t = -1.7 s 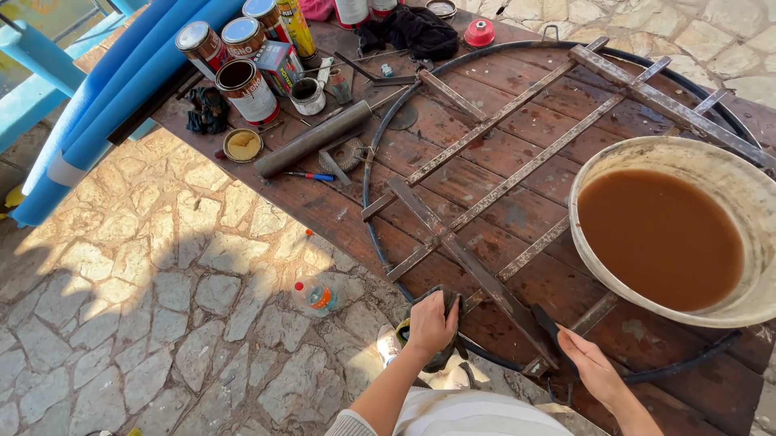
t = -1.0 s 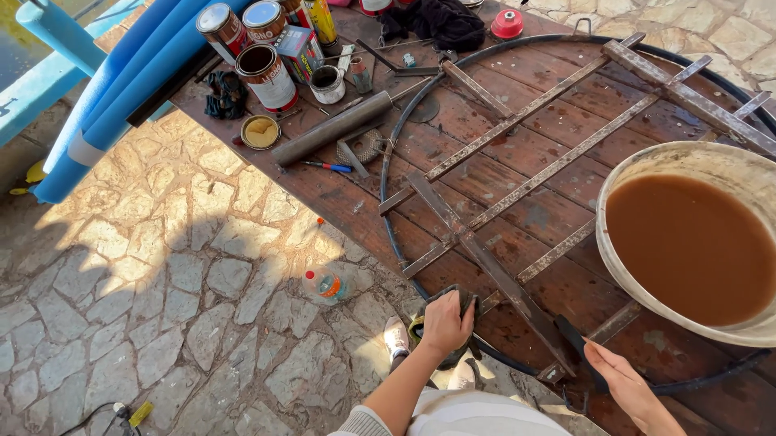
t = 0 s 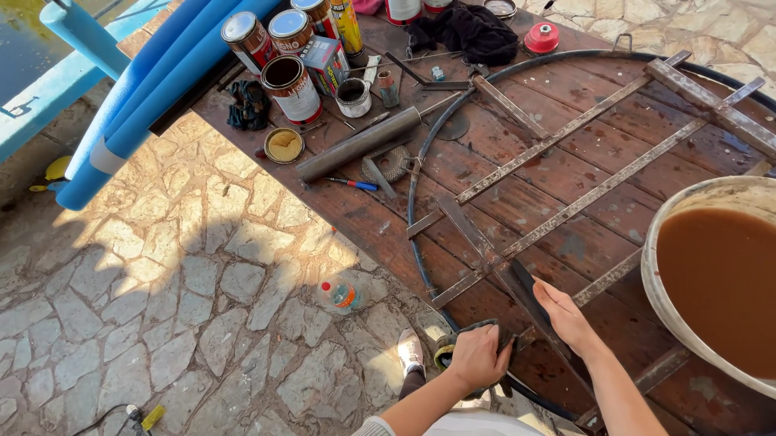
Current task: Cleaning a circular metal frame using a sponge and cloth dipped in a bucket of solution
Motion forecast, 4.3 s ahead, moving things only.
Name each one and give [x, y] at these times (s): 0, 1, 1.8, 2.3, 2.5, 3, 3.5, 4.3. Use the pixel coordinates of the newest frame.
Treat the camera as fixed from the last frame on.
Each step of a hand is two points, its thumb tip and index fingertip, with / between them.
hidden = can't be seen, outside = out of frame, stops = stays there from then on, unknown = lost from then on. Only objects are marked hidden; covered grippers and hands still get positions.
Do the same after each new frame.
black sanding sponge: [525, 281] [480, 228] [642, 231] [753, 234] [727, 236] [625, 211] [470, 208] [453, 195]
grey-green cloth with yellow trim: [475, 356] [489, 359] [482, 355] [484, 356] [486, 351] [489, 352] [484, 355] [488, 344]
right hand: [535, 286]/[534, 276] [486, 227]/[492, 225] unknown

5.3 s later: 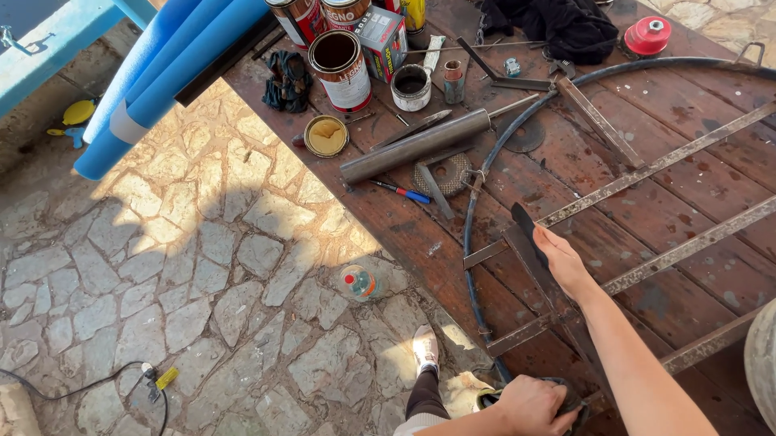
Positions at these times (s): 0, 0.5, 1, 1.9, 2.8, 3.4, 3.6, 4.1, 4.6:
black sanding sponge: [527, 228] [556, 272] [570, 292] [595, 333] [617, 362] [650, 425] [650, 421] outside outside
grey-green cloth with yellow trim: [546, 405] [551, 402] [548, 407] [538, 414] [529, 431] [529, 433] [531, 432] stops
left hand: [580, 411]/[548, 410] [583, 412]/[552, 410] [579, 411]/[548, 409] [574, 405]/[543, 407] [571, 389]/[545, 402] [572, 385]/[542, 396] stops
right hand: [540, 235]/[540, 228] [562, 271]/[562, 262] [578, 297]/[579, 285] [611, 344]/[607, 331] [636, 382]/[629, 364] outside/[655, 408] outside/[651, 402] outside outside

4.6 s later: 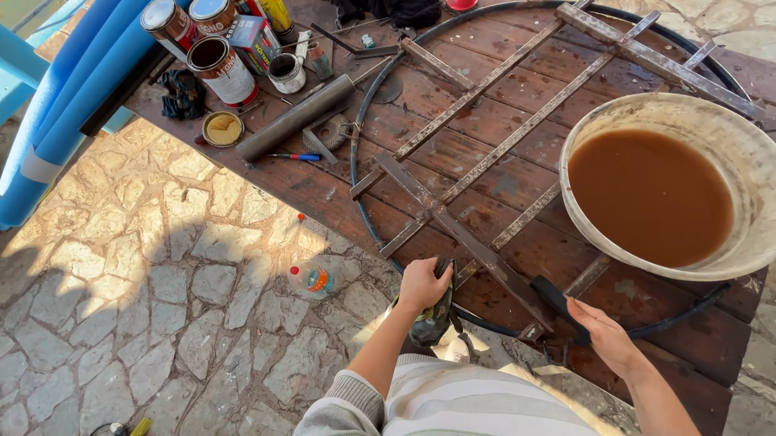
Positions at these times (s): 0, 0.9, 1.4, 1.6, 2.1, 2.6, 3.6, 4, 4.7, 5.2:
black sanding sponge: [554, 300] [557, 308] [528, 277] [549, 284] [700, 160] [652, 153] [531, 284] [516, 279] [539, 290] [507, 264]
right hand: [566, 306]/[562, 298] [568, 308]/[562, 299] [541, 282]/[534, 276] [572, 275]/[551, 273] [693, 174]/[703, 168] [670, 144]/[664, 139] [552, 267]/[524, 269] [517, 284]/[506, 260] [539, 278]/[544, 278] [511, 271]/[515, 267]

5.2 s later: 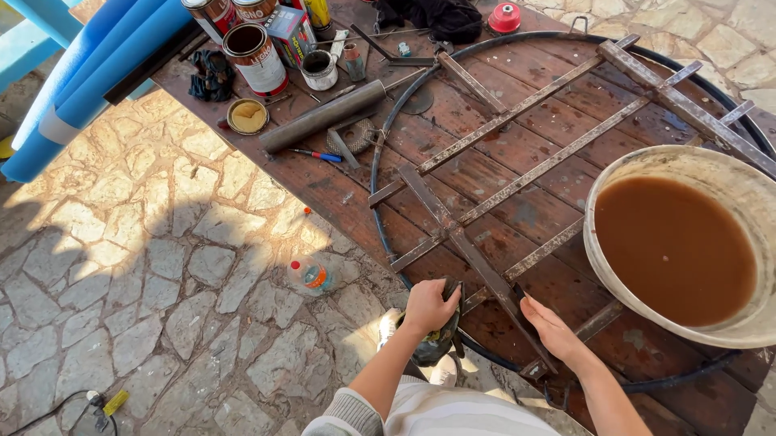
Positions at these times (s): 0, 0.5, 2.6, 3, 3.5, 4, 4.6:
black sanding sponge: [523, 298] [545, 330] [432, 205] [449, 177] [410, 160] [423, 175] [423, 179]
grey-green cloth with yellow trim: [436, 337] [439, 337] [445, 293] [446, 290] [446, 291] [448, 284] hidden
left hand: [463, 289]/[441, 304] [464, 288]/[442, 303] [459, 296]/[430, 300] [457, 293]/[432, 294] [460, 293]/[434, 293] [458, 288]/[433, 289] [457, 294]/[436, 285]
right hand: [527, 307]/[529, 301] [559, 312]/[543, 310] [437, 214]/[442, 204] [451, 176]/[457, 178] [409, 147]/[410, 147] [423, 169]/[424, 171] [425, 177]/[421, 174]

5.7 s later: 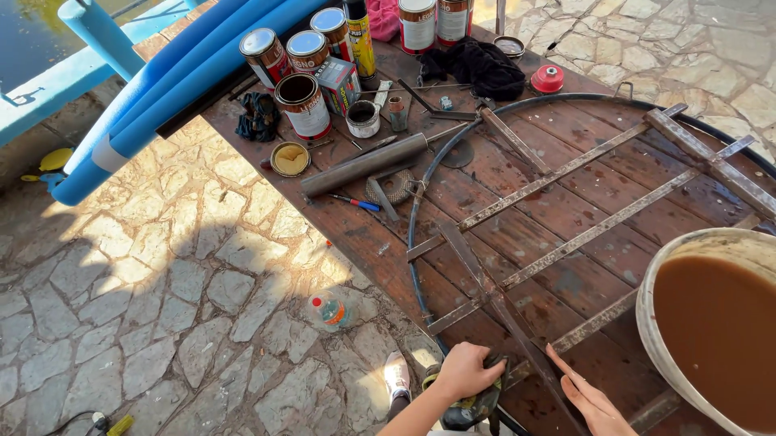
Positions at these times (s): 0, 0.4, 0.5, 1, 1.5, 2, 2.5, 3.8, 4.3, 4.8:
black sanding sponge: [552, 361] [531, 320] [556, 352] [579, 379] [596, 404] [535, 329] [469, 236] [731, 430] outside outside
grey-green cloth with yellow trim: [473, 397] [475, 401] [475, 404] [479, 404] [479, 404] [480, 396] [496, 369] [474, 400] [537, 426] [565, 429]
left hand: [507, 360]/[478, 369] [506, 354]/[483, 371] [505, 354]/[480, 369] [506, 350]/[480, 365] [509, 350]/[484, 366] [508, 354]/[486, 370] [516, 357]/[488, 372] [476, 358]/[464, 379] outside outside
right hand: [561, 366]/[548, 346] [534, 333]/[527, 307] [569, 367]/[548, 338] [598, 402]/[585, 378] [615, 410]/[601, 394] [543, 338]/[532, 311] [472, 239]/[470, 229] outside/[735, 408] outside outside

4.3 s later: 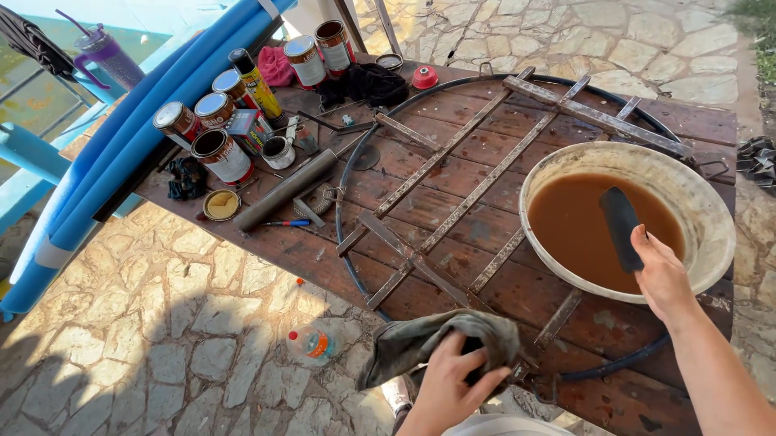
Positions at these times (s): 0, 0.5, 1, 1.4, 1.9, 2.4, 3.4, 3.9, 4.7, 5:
black sanding sponge: [622, 226] [626, 244] [624, 231] [626, 231] [626, 231] [647, 227] [619, 204] [415, 239] [490, 282] [452, 271]
grey-green cloth with yellow trim: [439, 345] [488, 352] [483, 342] [498, 351] [416, 287] [376, 245] [247, 325] [303, 417] [295, 360] [304, 358]
left hand: [500, 366]/[491, 358] [549, 360]/[544, 345] [494, 334]/[486, 331] [516, 371]/[502, 366] [430, 276]/[429, 273] [396, 241]/[395, 234] [189, 340]/[217, 307] [261, 414]/[290, 398] [296, 346]/[305, 343] [302, 340]/[311, 338]
right hand: [637, 227]/[631, 229] [636, 241]/[623, 233] [631, 238]/[623, 222] [632, 238]/[624, 221] [629, 239]/[624, 228] [622, 237]/[647, 228] [611, 215]/[626, 203] [419, 233]/[417, 230] [484, 282]/[498, 277] [444, 280]/[456, 257]

